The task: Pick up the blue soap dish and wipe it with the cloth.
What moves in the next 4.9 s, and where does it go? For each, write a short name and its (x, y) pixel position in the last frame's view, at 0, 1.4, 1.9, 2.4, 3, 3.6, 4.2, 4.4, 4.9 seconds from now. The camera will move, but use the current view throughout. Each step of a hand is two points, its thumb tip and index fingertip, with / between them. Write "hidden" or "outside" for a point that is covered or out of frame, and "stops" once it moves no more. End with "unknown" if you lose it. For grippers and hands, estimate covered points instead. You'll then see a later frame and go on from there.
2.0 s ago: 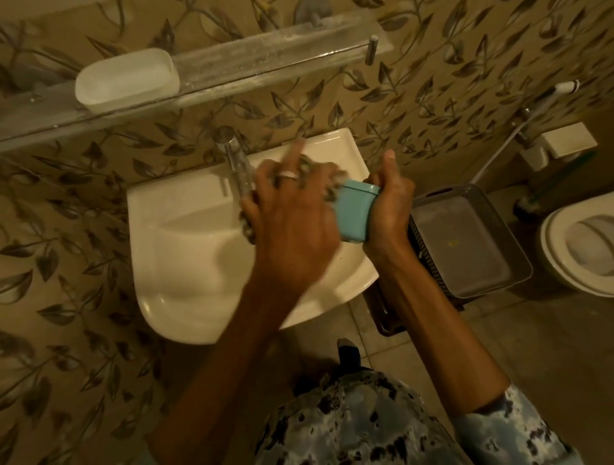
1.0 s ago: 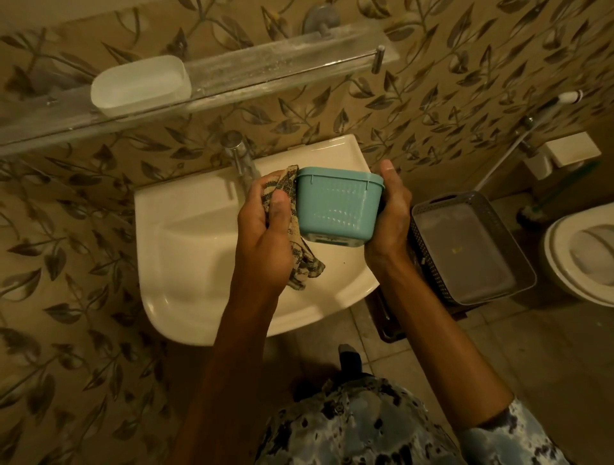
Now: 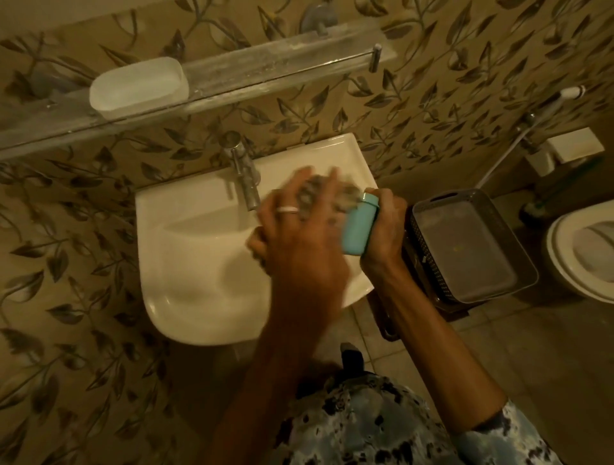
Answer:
blue plastic soap dish: (353, 224) (328, 230) (344, 199) (343, 194) (345, 184) (344, 202) (350, 213) (349, 215) (337, 222)
checkered cloth: (315, 199) (249, 205) (360, 245) (339, 189) (356, 218) (337, 207) (331, 168) (327, 200) (302, 194)
left hand: (340, 223)/(339, 174) (236, 186)/(230, 156) (343, 267)/(363, 236) (329, 212)/(337, 178) (353, 243)/(355, 204) (347, 239)/(359, 182) (340, 191)/(351, 151) (337, 216)/(343, 188) (301, 181)/(303, 172)
right hand: (366, 186)/(355, 214) (363, 204)/(331, 201) (383, 178)/(338, 186) (377, 163)/(342, 170) (382, 155)/(349, 170) (378, 181)/(347, 193) (372, 181)/(344, 191) (382, 185)/(351, 196) (369, 192)/(344, 202)

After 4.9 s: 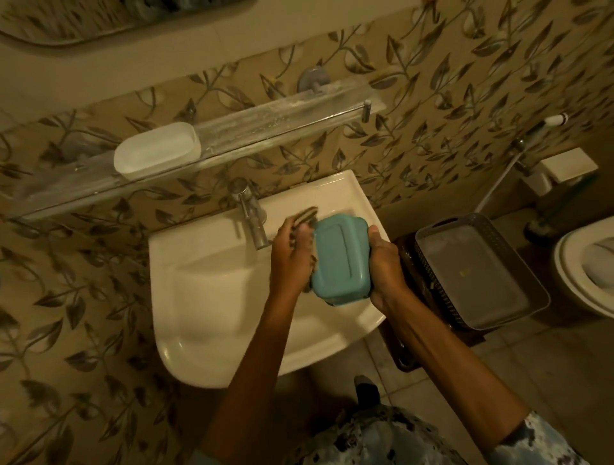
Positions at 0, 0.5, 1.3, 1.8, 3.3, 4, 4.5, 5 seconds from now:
blue plastic soap dish: (342, 259) (346, 275) (330, 252) (331, 281) (356, 297) (347, 285) (346, 281) (353, 280)
checkered cloth: (307, 235) (324, 235) (303, 313) (300, 323) (350, 293) (360, 317) (349, 283) (343, 328)
left hand: (306, 223)/(307, 214) (341, 244)/(345, 224) (299, 252)/(293, 250) (296, 275)/(300, 262) (352, 306)/(349, 283) (356, 317)/(355, 321) (342, 247)/(344, 256) (364, 292)/(366, 288)
right hand: (371, 229)/(347, 239) (360, 241)/(340, 252) (307, 283)/(311, 283) (395, 239)/(393, 230) (358, 269)/(332, 281) (362, 264)/(336, 280) (363, 265)/(333, 272) (366, 259)/(342, 268)

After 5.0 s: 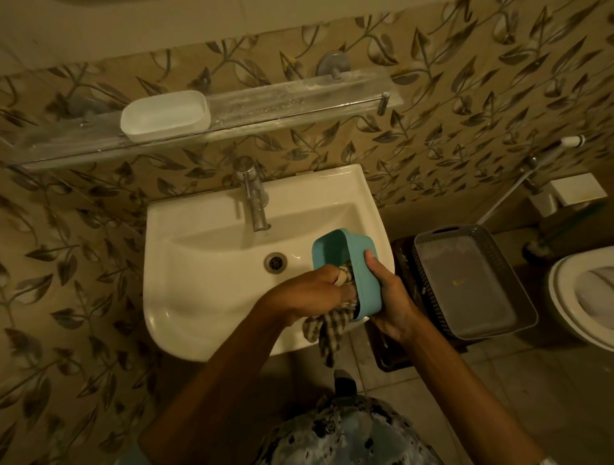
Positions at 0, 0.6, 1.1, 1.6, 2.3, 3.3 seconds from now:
blue plastic soap dish: (347, 272) (344, 270) (349, 257) (341, 254) (350, 269) (332, 266)
checkered cloth: (331, 318) (339, 297) (346, 296) (348, 296) (319, 293) (306, 310)
left hand: (356, 285)/(358, 282) (332, 244)/(352, 253) (355, 295)/(356, 284) (337, 299)/(352, 282) (325, 222)/(355, 246) (328, 267)/(327, 256)
right hand: (363, 254)/(338, 259) (349, 253)/(334, 251) (362, 234)/(343, 245) (355, 231)/(336, 242) (356, 271)/(363, 228) (332, 242)/(324, 228)

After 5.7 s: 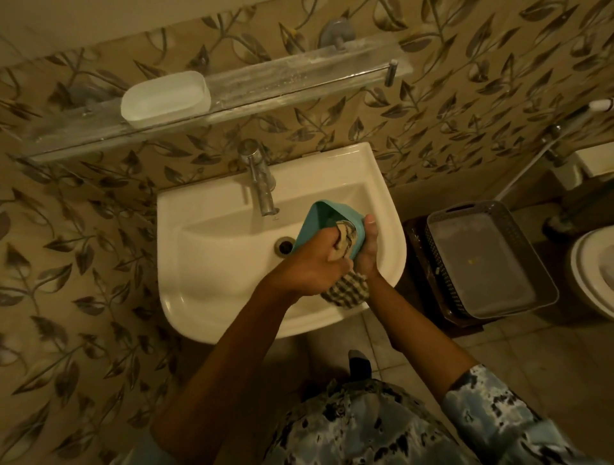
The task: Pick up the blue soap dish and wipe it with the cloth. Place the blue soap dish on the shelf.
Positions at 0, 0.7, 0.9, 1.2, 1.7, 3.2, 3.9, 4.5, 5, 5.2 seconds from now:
blue plastic soap dish: (329, 232) (333, 240) (340, 247) (335, 236) (377, 209) (291, 134) (249, 48) (250, 61) stops
checkered cloth: (345, 273) (337, 309) (349, 285) (341, 270) (253, 253) (144, 128) stops
left hand: (352, 258)/(349, 229) (354, 281)/(349, 256) (350, 265)/(346, 242) (352, 280)/(355, 253) (266, 258)/(272, 243) (279, 159)/(228, 108) (237, 73)/(197, 31) (240, 86)/(203, 51) (205, 191)/(200, 180) (222, 208)/(213, 196)
right hand: (352, 211)/(329, 214) (366, 218)/(332, 219) (357, 233)/(333, 227) (357, 207)/(332, 212) (420, 177)/(378, 180) (341, 128)/(318, 115) (280, 61)/(282, 18) (279, 70)/(278, 33) (309, 127)/(319, 86) (303, 174)/(308, 146)

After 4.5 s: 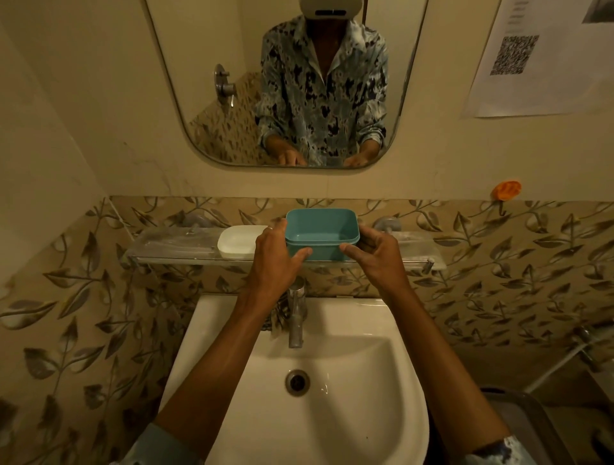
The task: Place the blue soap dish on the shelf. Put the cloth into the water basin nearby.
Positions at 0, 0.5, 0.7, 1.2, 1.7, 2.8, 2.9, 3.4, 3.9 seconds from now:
checkered cloth: (275, 316) (275, 316) (275, 316) (266, 297) (216, 342) outside outside outside (611, 396)
left hand: (311, 249)/(292, 220) (251, 315)/(251, 304) (255, 329)/(251, 315) (257, 326)/(248, 315) (262, 321)/(261, 303) (365, 360)/(371, 350) (409, 374)/(418, 364) (523, 415)/(521, 398) (521, 387)/(522, 378)
right hand: (343, 247)/(349, 223) (358, 293)/(372, 265) (342, 327)/(351, 303) (335, 389)/(340, 367) (287, 357)/(290, 343) (430, 356)/(423, 346) (456, 374)/(461, 363) (596, 428)/(597, 428) (587, 402)/(581, 404)

